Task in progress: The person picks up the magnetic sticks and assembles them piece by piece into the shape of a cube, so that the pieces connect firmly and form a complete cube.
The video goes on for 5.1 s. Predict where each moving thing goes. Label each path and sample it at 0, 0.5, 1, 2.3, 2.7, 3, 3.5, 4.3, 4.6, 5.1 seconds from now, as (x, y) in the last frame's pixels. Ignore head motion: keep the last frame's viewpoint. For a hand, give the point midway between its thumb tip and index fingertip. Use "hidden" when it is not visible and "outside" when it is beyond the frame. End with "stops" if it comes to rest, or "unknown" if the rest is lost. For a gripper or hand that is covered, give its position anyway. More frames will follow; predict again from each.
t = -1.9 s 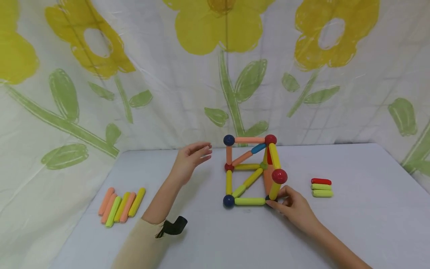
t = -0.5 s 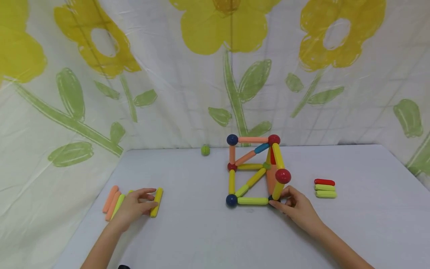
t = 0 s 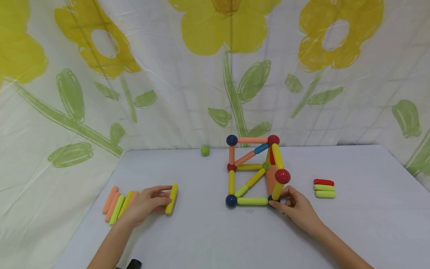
long yellow magnetic stick: (172, 200) (208, 188) (231, 182) stops
long peach magnetic stick: (134, 198) (134, 198) (134, 198) (134, 198) (134, 198) (134, 198) (134, 198) (136, 205) (139, 203) (161, 195)
long yellow magnetic stick: (126, 205) (126, 205) (126, 205) (126, 205) (126, 205) (126, 205) (126, 205) (128, 206) (134, 200) (134, 200)
left hand: (170, 194) (206, 185) (230, 181) (229, 188) (206, 173) (177, 162) (133, 179) (125, 203) (133, 199) (157, 192)

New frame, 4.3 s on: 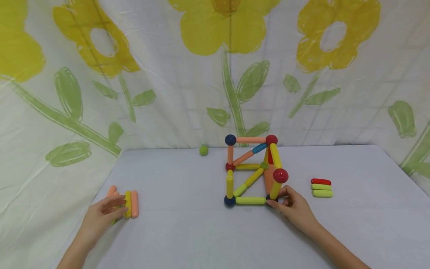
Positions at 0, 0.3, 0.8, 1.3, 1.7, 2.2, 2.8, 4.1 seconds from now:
long peach magnetic stick: (134, 204) (138, 202) (160, 194) (168, 191) (171, 190) (183, 188) (224, 160) (230, 156)
long yellow magnetic stick: (128, 205) (136, 198) stops
left hand: (123, 202) (132, 198) (155, 192) (165, 188) (168, 187) (182, 183) (219, 160) (198, 143)

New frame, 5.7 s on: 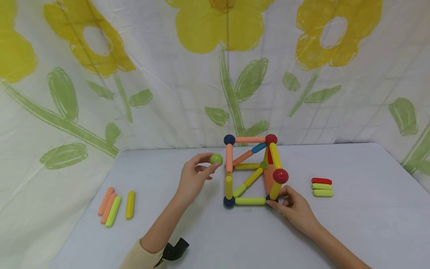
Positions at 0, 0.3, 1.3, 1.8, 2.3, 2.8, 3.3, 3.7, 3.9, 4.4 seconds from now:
green magnetic ball: (216, 160) (224, 170) stops
left hand: (214, 160) (223, 171) (225, 164) (225, 161) (219, 166) (186, 185) (129, 193) (130, 197) (131, 200) (134, 203)

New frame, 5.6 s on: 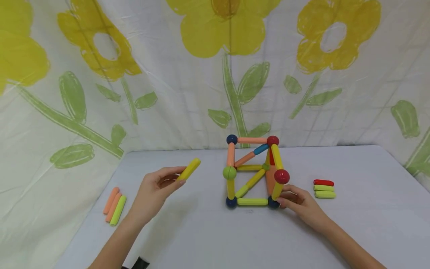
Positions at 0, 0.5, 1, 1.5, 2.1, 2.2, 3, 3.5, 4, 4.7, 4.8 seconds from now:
long yellow magnetic stick: (188, 171) (241, 152) (253, 161) (256, 169) (257, 174) stops
left hand: (183, 176) (232, 157) (245, 163) (248, 171) (250, 176) (250, 176) (215, 171) (136, 183) (113, 208) (119, 211) (120, 209)
right hand: (275, 196) (275, 197) (275, 197) (274, 197) (275, 197) (275, 197) (275, 197) (275, 197) (278, 195) (311, 177) (319, 175)

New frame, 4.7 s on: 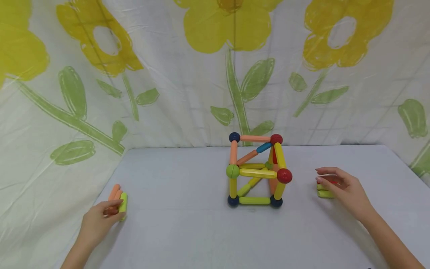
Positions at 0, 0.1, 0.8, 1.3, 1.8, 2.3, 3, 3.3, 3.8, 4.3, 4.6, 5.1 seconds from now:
long lime magnetic stick: (123, 206) (124, 206) (131, 203) (133, 203) (145, 200) (177, 180) (222, 176) (231, 187) (234, 195) (236, 193) (236, 190) (234, 188)
short red magnetic stick: (330, 182) (330, 182) (326, 181) (326, 179) (324, 170) (311, 151) (281, 161) (271, 177) (266, 184) (265, 189) (266, 193) (266, 188)
left hand: (120, 208) (122, 207) (132, 201) (131, 199) (141, 195) (174, 178) (216, 176) (225, 187) (228, 194) (226, 191) (225, 188) (224, 186)
right hand: (315, 177) (322, 175) (329, 181) (326, 180) (326, 172) (310, 154) (279, 164) (268, 178) (264, 187) (261, 191) (257, 196) (260, 189)

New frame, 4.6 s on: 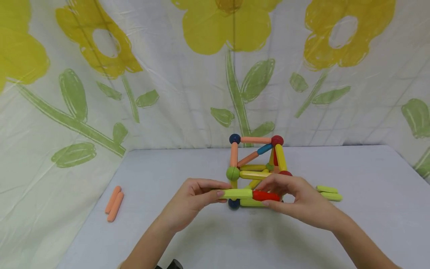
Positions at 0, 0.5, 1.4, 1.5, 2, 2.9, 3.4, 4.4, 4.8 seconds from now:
long lime magnetic stick: (234, 194) (233, 191) (234, 191) (236, 195) (246, 225) (208, 175) (221, 171) (226, 181) hidden
short red magnetic stick: (266, 197) (266, 190) (265, 186) (265, 185) (258, 190) (202, 143) (214, 148) (222, 157) (229, 155)
left hand: (225, 190) (224, 188) (225, 189) (228, 193) (246, 219) (209, 169) (218, 167) (222, 166) (228, 162)
right hand: (257, 198) (260, 192) (267, 186) (267, 185) (260, 184) (281, 170) (280, 177) stops

